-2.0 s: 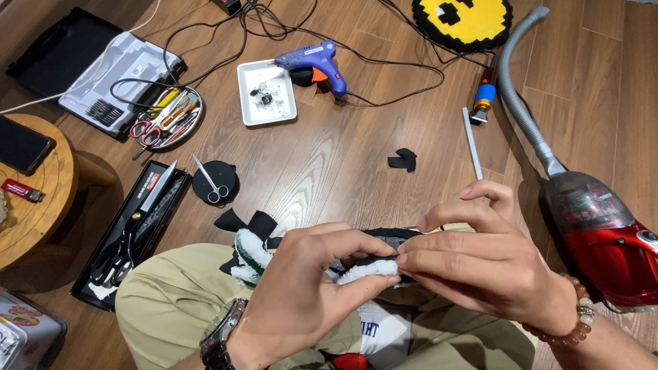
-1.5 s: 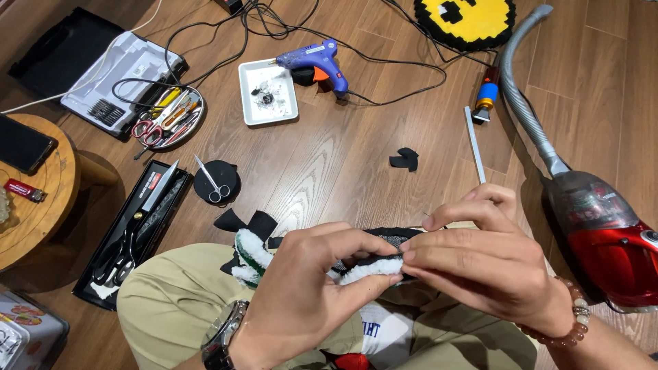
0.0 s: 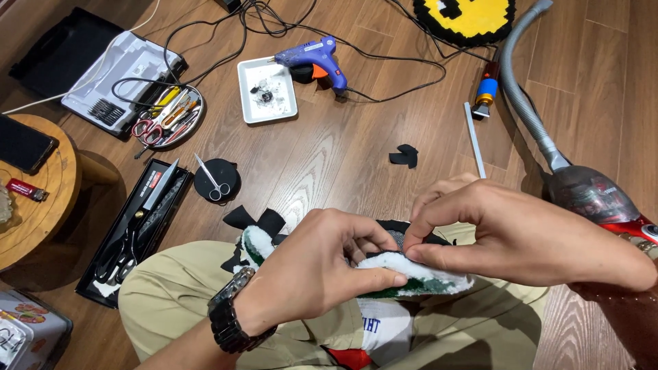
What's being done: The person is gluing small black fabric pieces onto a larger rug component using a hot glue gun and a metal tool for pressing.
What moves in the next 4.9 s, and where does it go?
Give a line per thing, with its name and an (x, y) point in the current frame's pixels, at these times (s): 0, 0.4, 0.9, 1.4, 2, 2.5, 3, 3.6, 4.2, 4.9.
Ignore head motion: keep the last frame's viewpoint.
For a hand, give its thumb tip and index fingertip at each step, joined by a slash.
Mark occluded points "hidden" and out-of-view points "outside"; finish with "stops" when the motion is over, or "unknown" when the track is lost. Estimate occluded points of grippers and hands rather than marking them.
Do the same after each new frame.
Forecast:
green, red and white tufted rug with black fabric edging: (375, 263) (375, 265) (374, 264) (367, 251) (359, 253) (356, 257) (357, 260) (357, 262) stops
left hand: (399, 285)/(395, 268) (400, 285)/(394, 273) (397, 285)/(389, 272) (390, 271)/(388, 253) (382, 278)/(382, 257) (380, 279)/(381, 260) (383, 282)/(383, 260) (383, 285)/(383, 265) (385, 288)/(385, 264) (386, 290)/(386, 267)
right hand: (418, 263)/(417, 266) (420, 263)/(418, 269) (411, 258)/(415, 269) (414, 267)/(393, 241) (409, 265)/(395, 254) (407, 270)/(399, 258) (408, 273)/(402, 258) (410, 276)/(398, 261) (407, 276)/(408, 267) (409, 280)/(410, 270)

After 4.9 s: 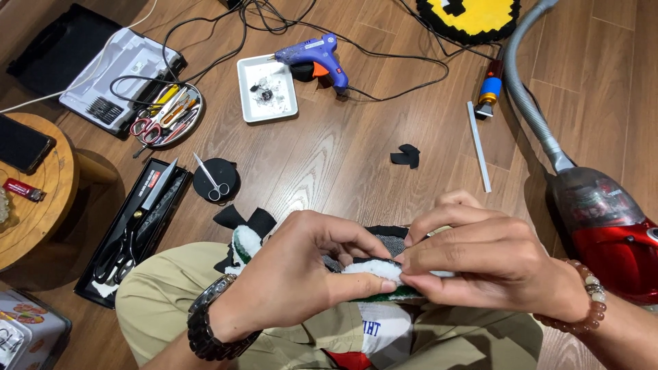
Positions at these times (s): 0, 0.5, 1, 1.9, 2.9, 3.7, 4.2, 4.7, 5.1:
green, red and white tufted rug with black fabric edging: (358, 267) (356, 268) (359, 266) (357, 261) (345, 261) (354, 244) (351, 245) (346, 249) (352, 232)
left hand: (386, 293)/(386, 270) (385, 291)/(388, 271) (386, 293)/(386, 267) (384, 278)/(390, 245) (371, 245)/(368, 236) (371, 253)/(359, 244) (377, 258)/(371, 239) (354, 220)/(363, 224) (351, 248)/(327, 242)
right hand: (410, 282)/(411, 273) (410, 284)/(411, 273) (412, 282)/(405, 256) (403, 274)/(392, 258) (389, 254)/(387, 221) (384, 254)/(375, 234) (384, 258)/(379, 231) (389, 249)/(374, 212) (390, 234)/(378, 199)

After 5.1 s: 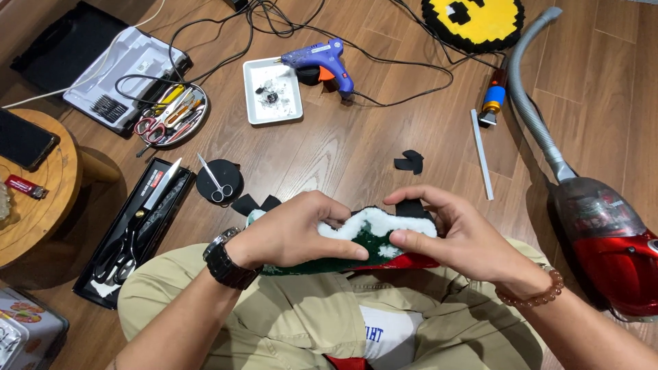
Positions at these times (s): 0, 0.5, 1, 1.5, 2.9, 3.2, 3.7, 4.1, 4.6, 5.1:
green, red and white tufted rug with black fabric edging: (360, 238) (363, 256) (357, 251) (358, 253) (368, 236) (367, 233) (363, 234) (349, 225) (324, 214) (314, 204)
left hand: (360, 254)/(335, 248) (368, 251)/(347, 250) (377, 242)/(361, 243) (382, 243)/(368, 239) (381, 251)/(373, 238) (382, 252)/(368, 241) (370, 247)/(358, 243) (353, 236)/(320, 228) (321, 204)/(304, 210) (311, 190)/(314, 203)
right hand: (398, 241)/(386, 206) (391, 197)/(389, 200) (401, 218)/(391, 208) (408, 218)/(392, 196) (417, 202)/(410, 208) (402, 214)/(392, 221) (383, 170)/(378, 186) (366, 153)/(352, 168) (314, 111)/(310, 118) (301, 108)/(294, 97)

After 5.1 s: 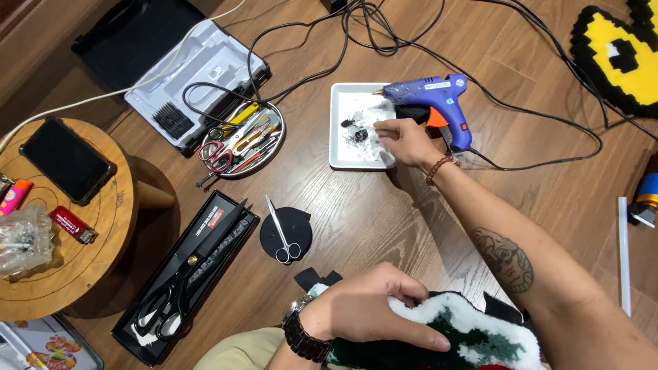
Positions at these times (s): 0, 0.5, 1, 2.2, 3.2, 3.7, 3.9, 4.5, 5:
green, red and white tufted rug with black fabric edging: (432, 349) (429, 352) (435, 362) (430, 331) (392, 249) (404, 272) (412, 257) (395, 265) (391, 259)
left hand: (436, 339)/(423, 334) (433, 337)/(427, 330) (444, 348)/(410, 337) (441, 328)/(440, 274) (366, 241)/(364, 204) (386, 241)/(393, 192) (395, 215)/(386, 182) (367, 200)/(370, 190) (370, 204)/(366, 193)
right hand: (383, 143)/(375, 127) (376, 135)/(379, 131) (387, 140)/(393, 155) (503, 230)/(495, 226) (470, 240)/(455, 224) (451, 140)/(425, 168) (345, 135)/(362, 135) (298, 156)/(306, 152) (299, 149)/(302, 150)

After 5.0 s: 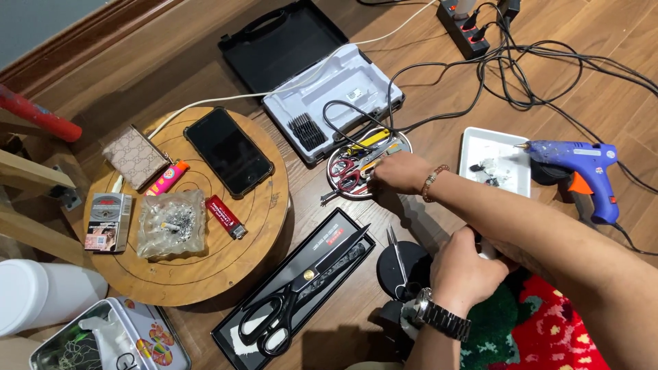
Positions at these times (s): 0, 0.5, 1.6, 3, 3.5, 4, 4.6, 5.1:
green, red and white tufted rug with black fabric edging: (519, 329) (524, 327) (592, 339) outside outside outside outside outside
metal tweezers: hidden hidden outside outside outside outside (516, 167) outside
left hand: (503, 263)/(486, 247) (512, 266)/(488, 243) (605, 328)/(621, 277) outside outside outside/(612, 320) outside/(604, 321) outside/(607, 307)
right hand: (386, 176)/(387, 177) (390, 177)/(393, 178) (656, 321)/outside outside outside outside (504, 174)/(510, 183) outside/(653, 203)

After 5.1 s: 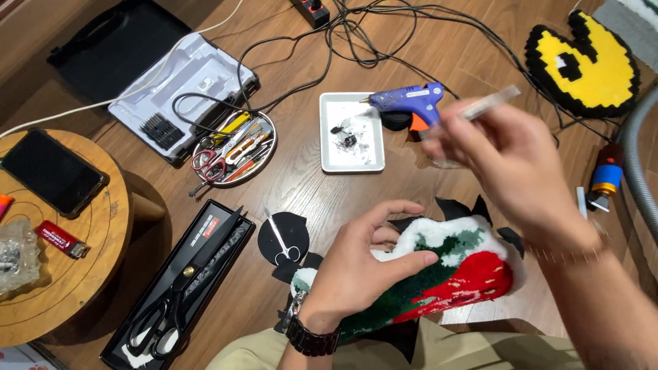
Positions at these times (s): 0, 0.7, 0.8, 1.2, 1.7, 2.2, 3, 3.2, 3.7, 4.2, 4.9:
green, red and white tufted rug with black fabric edging: (419, 277) (421, 288) (421, 289) (420, 289) (423, 291) (425, 293) (423, 291) (421, 288) (425, 294) (422, 284) (411, 285)
metal tweezers: (473, 111) (494, 261) (494, 263) (484, 269) (493, 273) (485, 276) (513, 247) (525, 223) (413, 103) (390, 97) (510, 233)
left hand: (428, 264)/(423, 213) (414, 247)/(428, 225) (415, 247)/(430, 225) (418, 250)/(432, 223) (419, 252)/(438, 224) (422, 257)/(442, 225) (421, 255)/(440, 223) (420, 253)/(438, 223) (432, 283)/(439, 229) (431, 271)/(436, 219) (422, 271)/(429, 217)
right hand: (452, 125)/(436, 117) (460, 262)/(470, 245) (459, 262)/(470, 245) (448, 266)/(458, 252) (452, 270)/(468, 257) (450, 269)/(462, 256) (482, 252)/(493, 235) (495, 232)/(502, 214) (399, 114)/(397, 116) (379, 103)/(379, 101) (479, 248)/(487, 217)

